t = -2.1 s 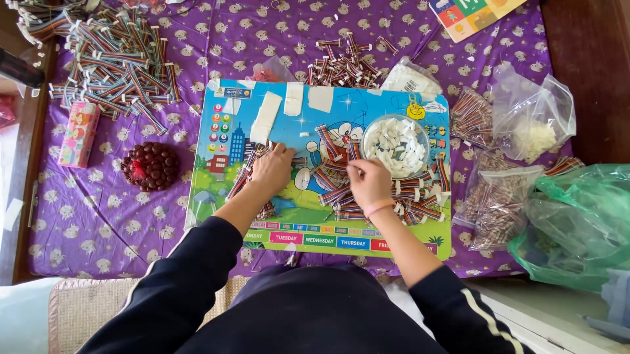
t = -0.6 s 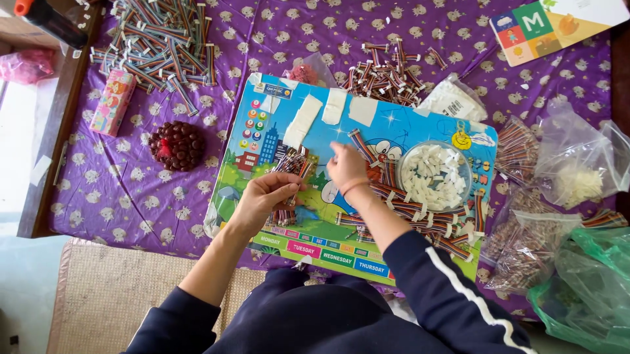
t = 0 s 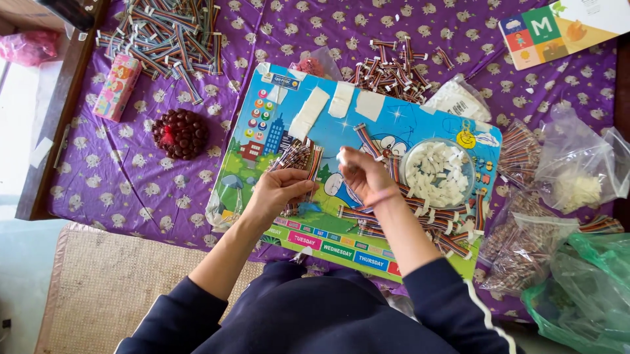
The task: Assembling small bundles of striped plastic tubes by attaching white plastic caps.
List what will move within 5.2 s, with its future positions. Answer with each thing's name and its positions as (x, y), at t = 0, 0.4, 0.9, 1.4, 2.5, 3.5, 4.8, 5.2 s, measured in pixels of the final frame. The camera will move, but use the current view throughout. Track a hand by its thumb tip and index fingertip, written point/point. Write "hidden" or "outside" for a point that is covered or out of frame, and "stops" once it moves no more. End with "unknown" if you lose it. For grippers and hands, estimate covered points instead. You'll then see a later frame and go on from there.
striped tube bundle: (313, 166) (337, 177) (345, 215) (355, 263) (332, 256) (333, 258) (330, 259) (328, 261)
small white plastic cap: (342, 156) hidden hidden hidden (355, 232) (366, 242) stops
left hand: (313, 183)/(313, 175) (336, 182)/(335, 181) (347, 187)/(354, 188) (368, 229)/(370, 241) (354, 238)/(356, 246) (352, 246)/(354, 249) stops
right hand: (345, 153)/(344, 153) (329, 195)/(323, 193) (341, 228)/(336, 229) (356, 204)/(352, 212) (358, 230)/(351, 218) (370, 238)/(361, 229) stops

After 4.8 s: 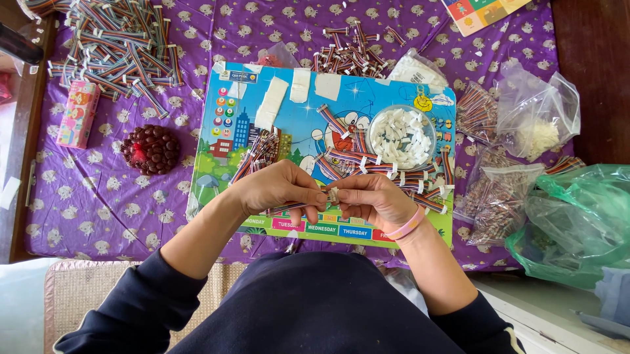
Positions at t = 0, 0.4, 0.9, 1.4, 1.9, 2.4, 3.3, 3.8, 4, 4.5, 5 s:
striped tube bundle: (294, 205) (293, 208) hidden hidden hidden (349, 176) (338, 142) stops
striped tube bundle: hidden hidden hidden hidden hidden hidden (292, 164) (294, 169) (301, 174) (309, 200) (291, 193)
small white plastic cap: (333, 195) (331, 197) (327, 194) (330, 193) hidden hidden (353, 131) stops
left hand: (324, 202)/(325, 208) (322, 205)/(325, 209) (320, 200)/(323, 207) (319, 195)/(327, 208) (322, 193)/(319, 209) (268, 181)/(256, 186) (293, 178)/(291, 181) (304, 169)/(306, 166) (306, 161)/(307, 168) (325, 188)/(327, 195) (313, 178)/(317, 182)
right hand: (341, 196)/(331, 188) (340, 196)/(331, 188) (328, 199)/(327, 192) (330, 193)/(329, 186) (327, 194)/(327, 188) (368, 146)/(367, 146) (297, 180)/(299, 188) (298, 184)/(298, 190) (305, 192)/(302, 197) (313, 163)/(307, 170) (326, 185)/(317, 165)

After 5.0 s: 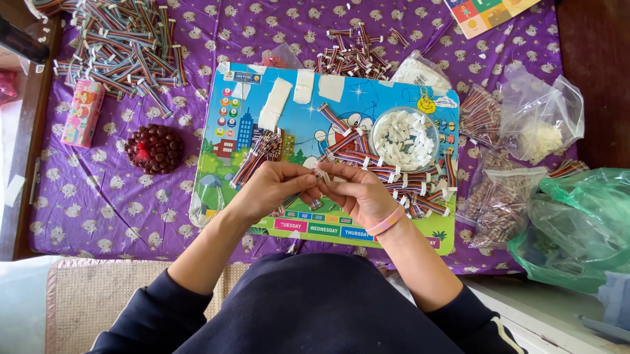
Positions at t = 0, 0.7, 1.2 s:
small white plastic cap: (321, 174) (323, 192) (326, 195)
left hand: (318, 180)/(322, 184) (318, 199)/(324, 203) (315, 201)/(316, 206)
right hand: (330, 187)/(321, 167) (327, 198)/(320, 188) (334, 195)/(327, 189)

